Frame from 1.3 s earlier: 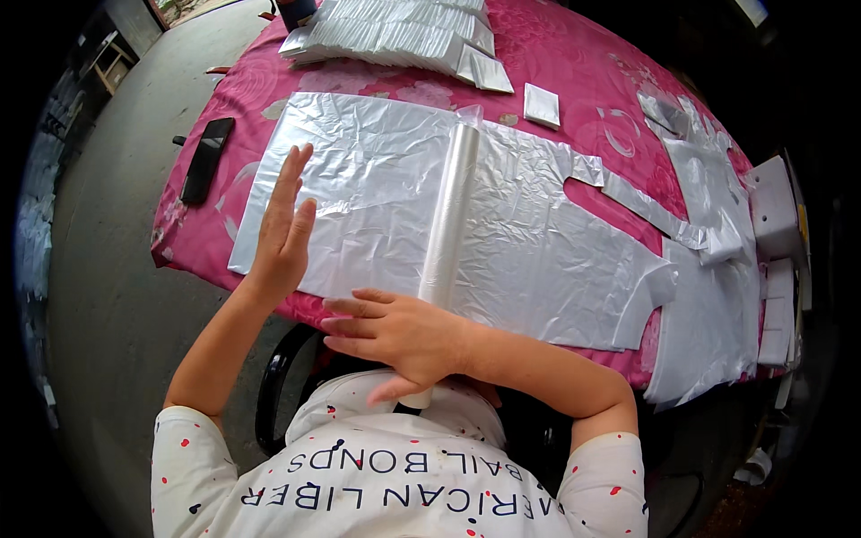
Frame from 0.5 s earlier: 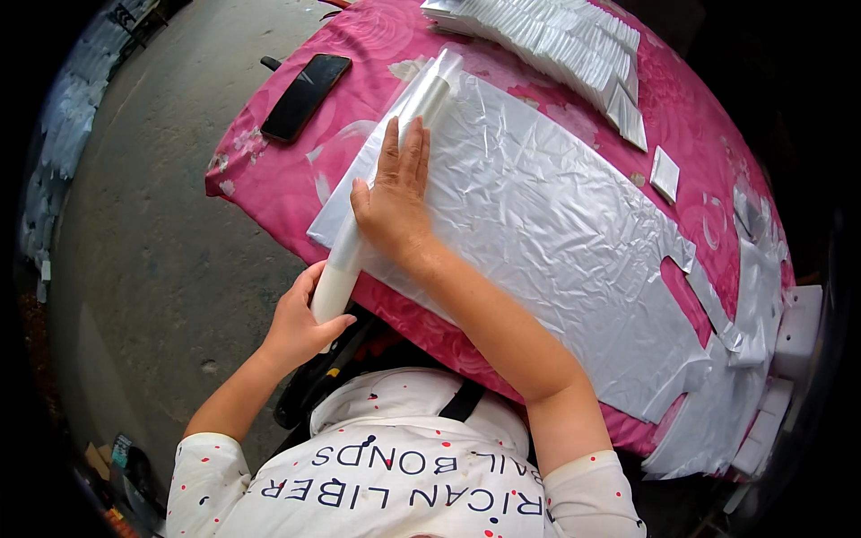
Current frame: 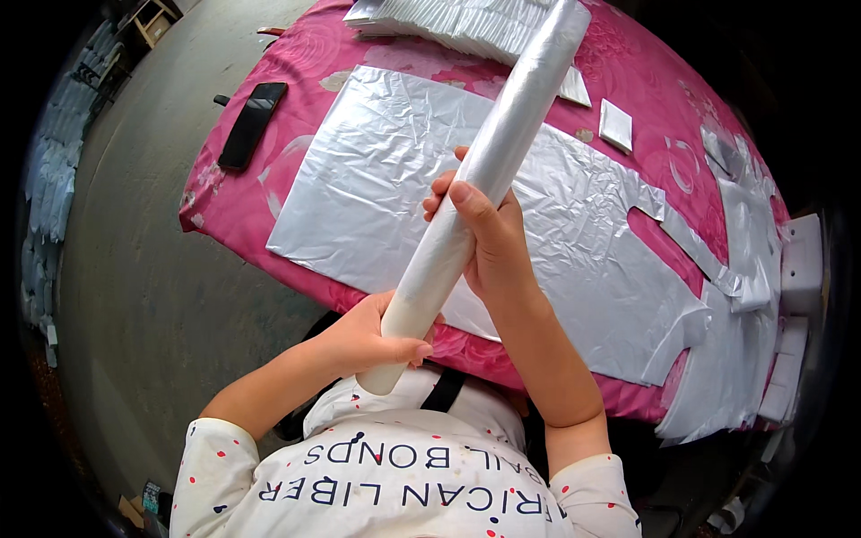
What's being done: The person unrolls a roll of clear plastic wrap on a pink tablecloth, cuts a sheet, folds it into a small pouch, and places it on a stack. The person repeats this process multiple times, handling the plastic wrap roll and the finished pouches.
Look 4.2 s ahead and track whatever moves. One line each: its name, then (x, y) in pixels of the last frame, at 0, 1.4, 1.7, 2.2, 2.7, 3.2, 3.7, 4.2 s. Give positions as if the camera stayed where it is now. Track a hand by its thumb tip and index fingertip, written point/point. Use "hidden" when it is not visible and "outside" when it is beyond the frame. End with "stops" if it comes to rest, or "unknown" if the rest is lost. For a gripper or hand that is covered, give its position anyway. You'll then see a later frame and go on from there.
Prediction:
white plastic pipe: (478, 188) (449, 311) (438, 313) (401, 369) (535, 280) (520, 274) (622, 213) (561, 237)
translucent white plastic apron: (492, 159) (472, 291) (476, 289) (578, 257) (533, 235) (535, 233) (533, 248) (521, 260)
left hand: (434, 350)/(435, 324) (380, 359)/(398, 383) (382, 373)/(397, 380) (303, 386)/(314, 366) (489, 338)/(507, 303) (487, 395)/(515, 335) (479, 387)/(518, 336) (480, 368)/(515, 352)
right hand: (459, 177)/(459, 152) (555, 215)/(549, 226) (563, 220)/(561, 229) (665, 210)/(659, 212) (595, 175)/(590, 178) (562, 262)/(565, 232) (633, 272)/(643, 241) (569, 258)/(568, 225)

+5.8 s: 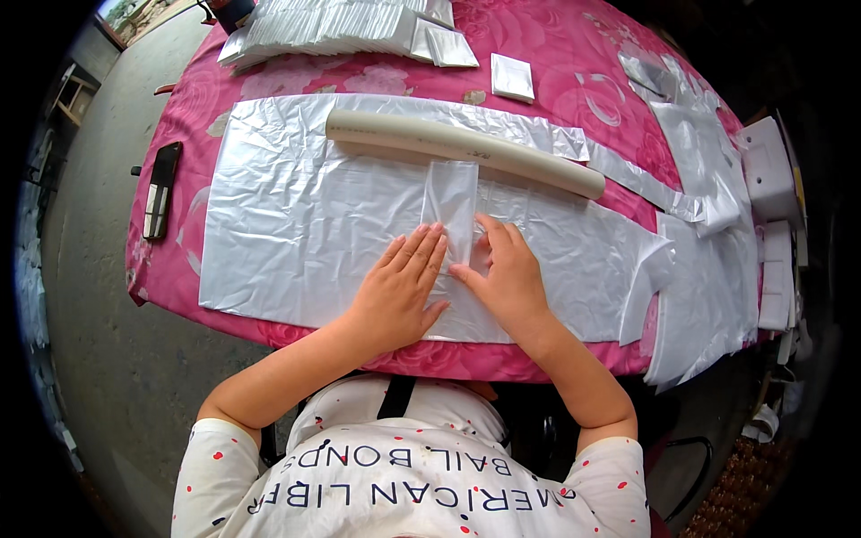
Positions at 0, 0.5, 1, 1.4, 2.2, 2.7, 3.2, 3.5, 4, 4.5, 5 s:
white plastic pipe: (468, 144) (468, 144) (468, 144) (468, 144) (468, 144) (468, 144) (468, 144) (468, 144) (473, 154) (490, 239) (520, 255)
translucent white plastic apron: (451, 218) (456, 236) (442, 259) (438, 246) (442, 250) (358, 286) (376, 297) (532, 71) (529, 79) stops
translucent white plastic apron: (408, 208) (408, 208) (408, 208) (408, 208) (408, 208) (408, 208) (408, 208) (408, 208) (408, 208) (545, 230) (547, 239)
left hand: (437, 300)/(441, 238) (423, 278)/(445, 250) (416, 307)/(431, 265) (416, 256)/(390, 202) (467, 304)/(437, 215) (336, 370)/(347, 366) (353, 365)/(352, 340) (374, 356)/(381, 336) (404, 312)/(417, 281) (508, 328)/(508, 274) (518, 341)/(535, 267)
right hand: (462, 265)/(475, 231) (474, 256)/(458, 234) (464, 285)/(460, 281) (449, 250)/(466, 272) (478, 280)/(490, 270) (320, 330)/(331, 265) (402, 282)/(405, 273) (534, 81)/(539, 83) (536, 197)/(550, 165) (611, 302)/(634, 281) (682, 298)/(699, 287)

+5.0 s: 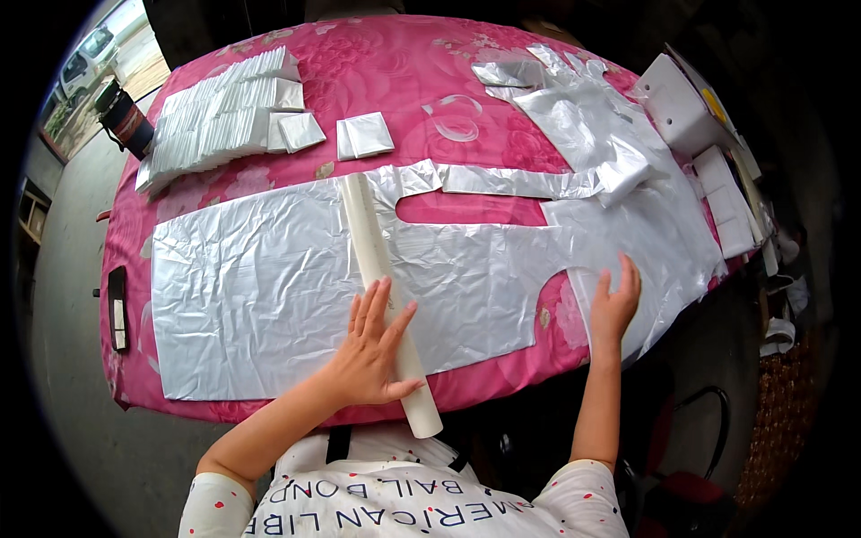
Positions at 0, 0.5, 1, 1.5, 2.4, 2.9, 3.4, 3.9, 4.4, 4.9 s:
white plastic pipe: (385, 300) (392, 303) (399, 306) (393, 303) (415, 311) (403, 310) stops
translucent white plastic apron: (410, 276) (421, 284) (427, 283) (350, 305) (324, 294) (334, 285) (343, 270) (305, 264) (265, 274) (283, 283)
left hand: (421, 375)/(410, 305) (420, 361)/(398, 285) (431, 364)/(408, 292) (280, 334)/(286, 336) (376, 314)/(379, 273) (387, 316)/(378, 273) (385, 317)/(379, 274) (393, 315)/(382, 271) (385, 308)/(377, 263) (336, 194)/(365, 207)
right hand: (603, 275)/(619, 256) (607, 270)/(610, 255) (575, 288)/(581, 286) (390, 413)/(398, 393) (414, 430)/(439, 413) (397, 222)/(399, 248) (557, 147)/(547, 134) (187, 267)/(189, 233) (253, 372)/(245, 315) (421, 325)/(411, 277)

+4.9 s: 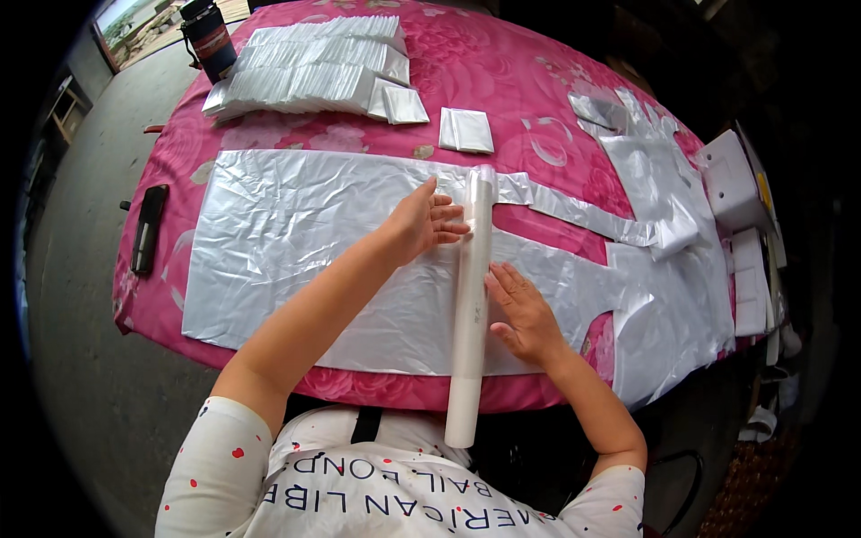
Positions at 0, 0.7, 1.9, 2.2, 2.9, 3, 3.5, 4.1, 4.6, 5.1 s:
white plastic pipe: (472, 307) (259, 279) (289, 247) (307, 250) (366, 275) (362, 268) (341, 343) (340, 360) (336, 397) (377, 357)
translucent white plastic apron: (357, 249) (257, 257) (287, 219) (308, 222) (373, 247) (371, 240) (356, 317) (354, 335) (482, 274) (418, 276)
left hand: (432, 177)/(450, 198) (175, 323)/(194, 311) (313, 381)/(308, 360) (319, 386)/(317, 363) (281, 378)/(357, 402) (294, 361)/(357, 377) (308, 403)/(322, 408) (302, 430)/(325, 420) (283, 455)/(300, 437) (321, 374)/(340, 340)
right hand: (488, 325)/(487, 278) (253, 306)/(240, 270) (263, 304)/(272, 251) (313, 328)/(312, 280) (340, 381)/(316, 316) (333, 366)/(324, 320) (407, 284)/(406, 287) (413, 263)/(413, 271) (549, 201)/(548, 208) (477, 196)/(478, 200)

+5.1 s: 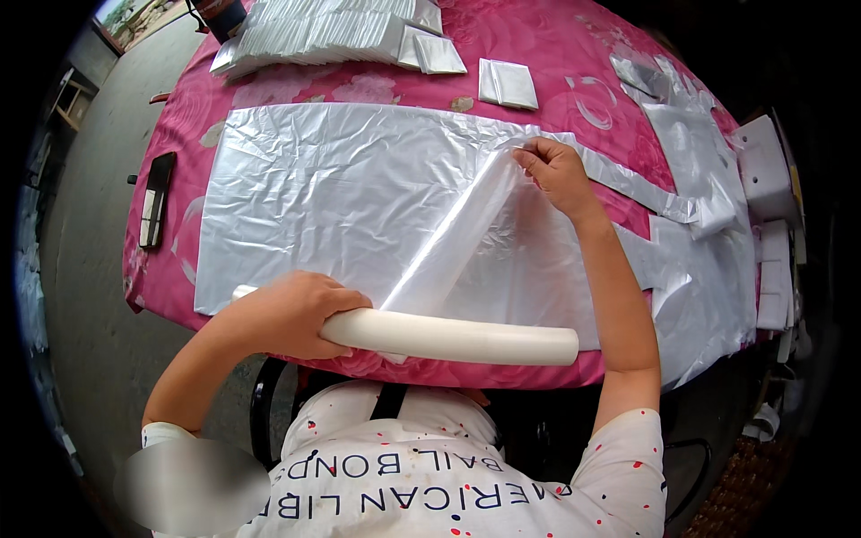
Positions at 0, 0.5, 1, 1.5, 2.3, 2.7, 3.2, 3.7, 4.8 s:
white plastic pipe: (408, 332) (433, 261) (467, 238) (454, 300) (429, 171) stops
translucent white plastic apron: (451, 239) (444, 223) (428, 253) (428, 245) (422, 276) (422, 292) (429, 236) (429, 236) (421, 262)
left hand: (346, 353)/(367, 313) (417, 394)/(437, 325) (443, 398)/(453, 339) (406, 371)/(443, 342) (399, 379)/(429, 358) (406, 361)/(418, 290) (431, 331)/(424, 262) (409, 296)/(424, 252) (401, 278)/(383, 225)
right hand: (517, 155)/(518, 159) (491, 147)/(492, 146) (501, 265)/(491, 228) (493, 303)/(477, 273) (448, 331)/(420, 306) (447, 319)/(432, 300) (439, 265)/(447, 275) (455, 281)/(434, 249) (441, 266)/(450, 283)

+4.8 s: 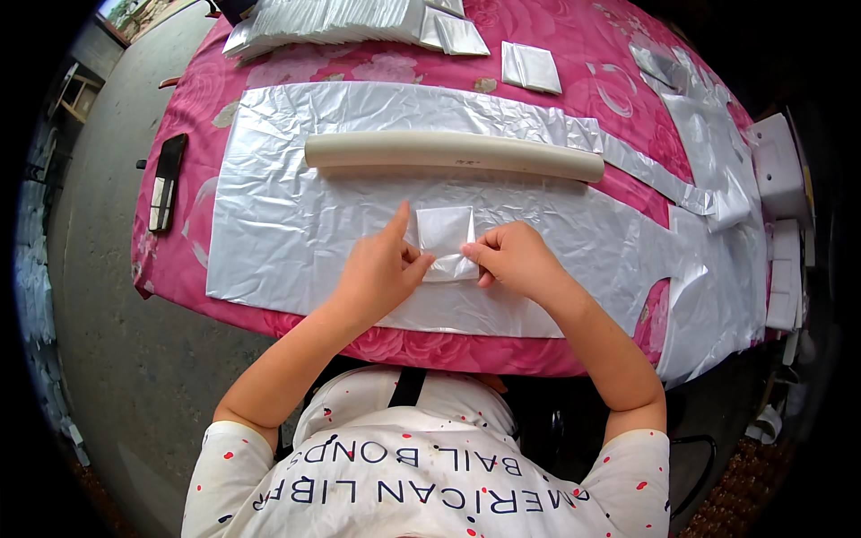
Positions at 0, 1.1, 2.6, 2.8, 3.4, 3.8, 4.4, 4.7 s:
white plastic pipe: (456, 151) (456, 151) (456, 151) (456, 151) (478, 240) (523, 250) (533, 257) (536, 259)
translucent white plastic apron: (447, 243) (442, 245) (545, 62) (546, 69) stops
translucent white plastic apron: (414, 195) (414, 195) (414, 195) (414, 195) (414, 195) (414, 195) (414, 195) (603, 251)
left hand: (424, 260)/(406, 206) (476, 300)/(451, 211) (391, 360)/(368, 287) (389, 360)/(369, 288) (496, 305)/(493, 237) (538, 321)/(550, 247) (540, 324)/(560, 255) (542, 324)/(564, 259)
right hand: (465, 249)/(473, 267) (497, 272)/(509, 265) (557, 75)/(560, 75) (556, 81)/(569, 75) (525, 312)/(531, 268) (674, 295)/(686, 274) (688, 288)/(694, 276) (688, 292)/(692, 294)

